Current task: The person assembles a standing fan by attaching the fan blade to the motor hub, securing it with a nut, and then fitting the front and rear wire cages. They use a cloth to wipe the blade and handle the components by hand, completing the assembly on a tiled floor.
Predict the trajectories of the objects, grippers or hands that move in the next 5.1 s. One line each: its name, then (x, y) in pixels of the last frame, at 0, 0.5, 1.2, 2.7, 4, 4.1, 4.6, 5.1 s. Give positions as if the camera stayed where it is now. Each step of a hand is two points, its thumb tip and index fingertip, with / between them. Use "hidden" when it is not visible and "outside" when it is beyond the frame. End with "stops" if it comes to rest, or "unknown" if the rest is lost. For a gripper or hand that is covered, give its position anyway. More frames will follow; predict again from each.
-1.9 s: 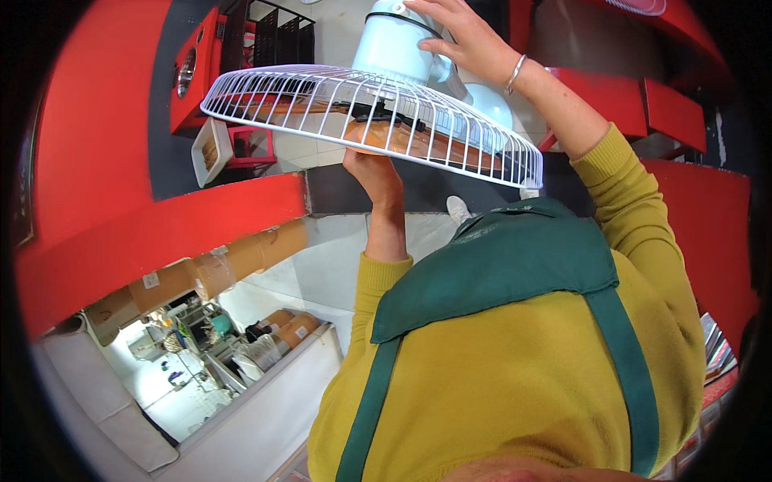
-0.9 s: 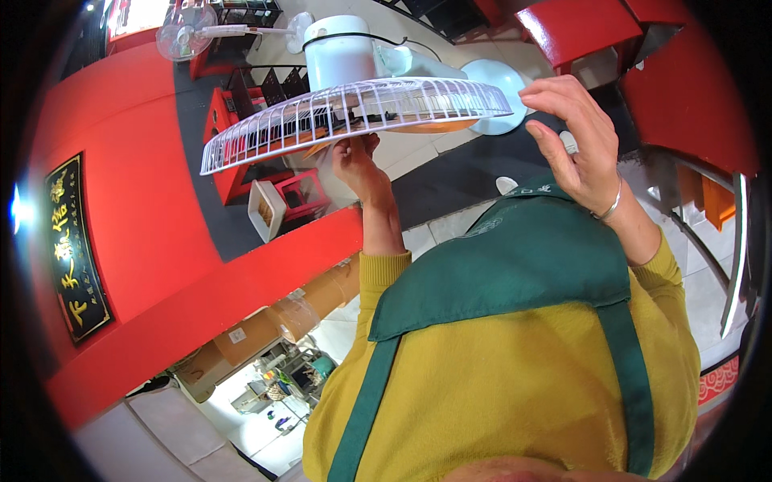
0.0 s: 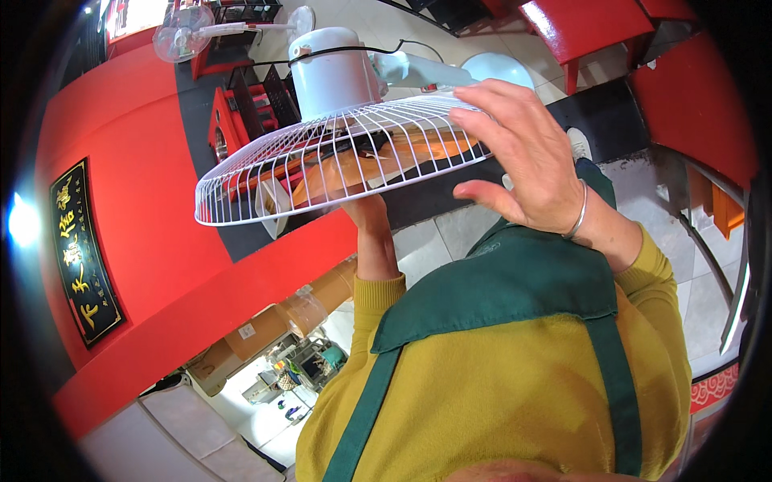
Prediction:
orange fan blade with black hub: (347, 151) (349, 165) (350, 163) (359, 141) (369, 140) (365, 141) (361, 139) (352, 143)
left hand: (349, 162)/(352, 151) (344, 152)/(345, 136) (357, 152)/(351, 130) (361, 152)/(368, 153) (368, 154)/(369, 150) (367, 153)/(368, 150) (366, 158)/(360, 148) (361, 160)/(358, 153)
right hand: (467, 185)/(466, 114) (462, 169)/(434, 120) (448, 184)/(432, 117) (482, 144)/(470, 90) (505, 118)/(493, 70) (499, 120)/(486, 72) (488, 127)/(478, 76) (477, 134)/(463, 87)

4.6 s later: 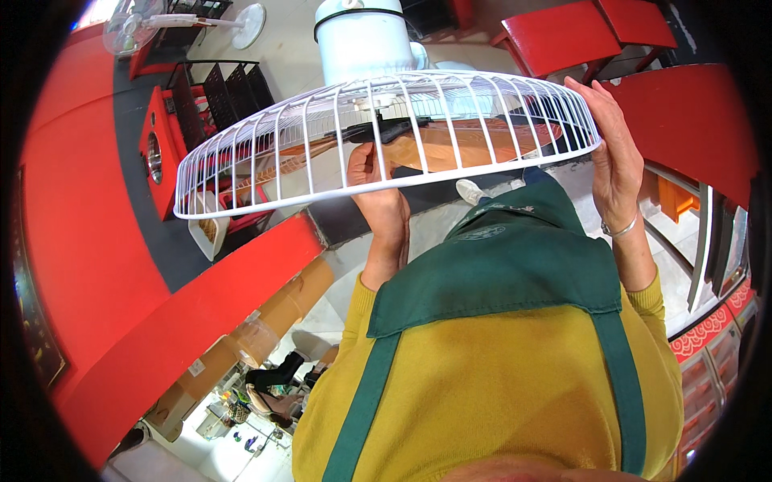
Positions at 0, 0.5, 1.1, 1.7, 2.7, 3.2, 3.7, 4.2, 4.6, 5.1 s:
left hand: (382, 155)/(374, 144) (383, 157)/(377, 149) (382, 157)/(389, 155) (375, 163)/(366, 153) (377, 150)/(377, 153) (372, 140)/(378, 141) (371, 147)/(365, 137) (358, 167)/(353, 157) (228, 207)/(223, 197) (238, 211)/(234, 201)
right hand: (587, 136)/(577, 89) (580, 140)/(571, 95) (580, 139)/(570, 92) (579, 143)/(571, 92) (580, 151)/(577, 91) (579, 157)/(572, 103) (578, 144)/(571, 94) (599, 129)/(617, 107) (406, 162)/(420, 158) (387, 126)/(402, 137)

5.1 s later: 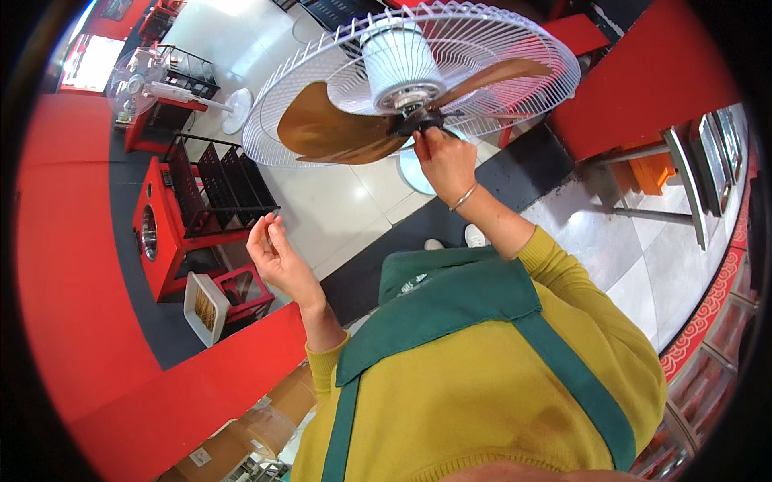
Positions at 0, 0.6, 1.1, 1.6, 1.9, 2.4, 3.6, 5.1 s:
orange fan blade with black hub: (419, 122) (412, 127) (398, 132) stops
small pale blue blade nut: hidden hidden outside outside outside outside hidden (273, 227)
left hand: (270, 227)/(265, 217) (223, 235)/(224, 227) (239, 215)/(239, 208) (232, 182)/(245, 185) (204, 170)/(225, 177) (231, 125)/(240, 126) outside (283, 220)/(280, 236)
right hand: (416, 134)/(430, 144) (437, 127)/(444, 133) (412, 192)/(420, 201) (316, 193)/(331, 209) (276, 166)/(286, 172) (284, 98)/(286, 99) (299, 83)/(303, 82) (280, 234)/(299, 234)

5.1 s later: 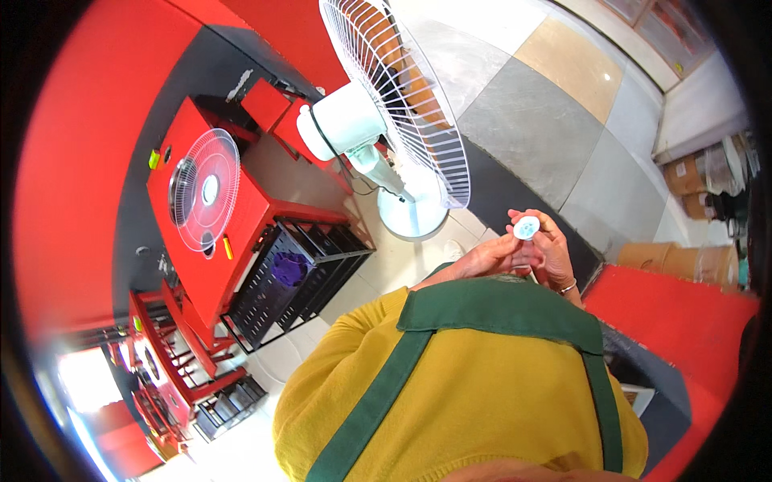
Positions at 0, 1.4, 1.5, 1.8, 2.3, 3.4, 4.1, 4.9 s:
small pale blue blade nut: (526, 228) (367, 123) (366, 123) (369, 120) (380, 118) (387, 108) stops
left hand: (515, 236)/(533, 241) (324, 161)/(296, 150) (325, 160)/(296, 149) (326, 153)/(299, 142) (313, 164)/(299, 140) (322, 161)/(304, 137) stops
right hand: (531, 229)/(523, 210) (387, 109)/(385, 98) (385, 109)/(385, 100) (385, 105)/(390, 96) (399, 107)/(392, 94) (395, 92)/(394, 92) stops

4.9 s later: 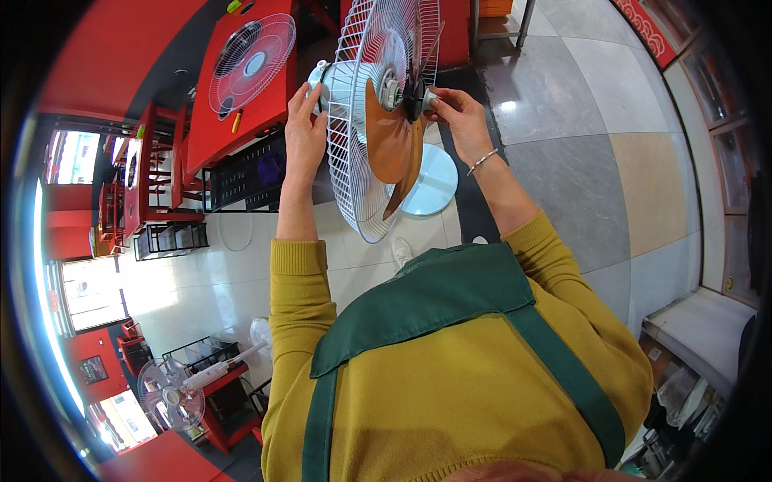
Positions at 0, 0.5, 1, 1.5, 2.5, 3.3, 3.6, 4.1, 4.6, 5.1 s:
right hand: (433, 99)/(432, 92) (430, 102)/(431, 92) (430, 100)/(432, 95) (432, 95)/(428, 94) (432, 99)/(431, 98) (430, 99)/(431, 93) (430, 100)/(431, 95) (427, 98)/(428, 90) (415, 103)/(419, 96) (419, 99)/(420, 92)

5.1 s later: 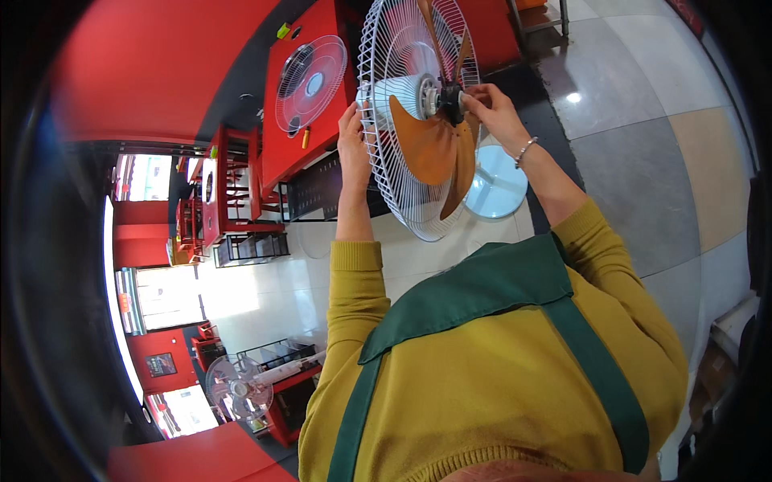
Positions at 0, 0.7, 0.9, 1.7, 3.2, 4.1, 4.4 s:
left hand: (371, 126)/(365, 105) (371, 130)/(362, 105) (372, 126)/(362, 106) (376, 125)/(362, 110) (367, 115)/(351, 102) (366, 117)/(355, 104) (357, 116)/(351, 106)

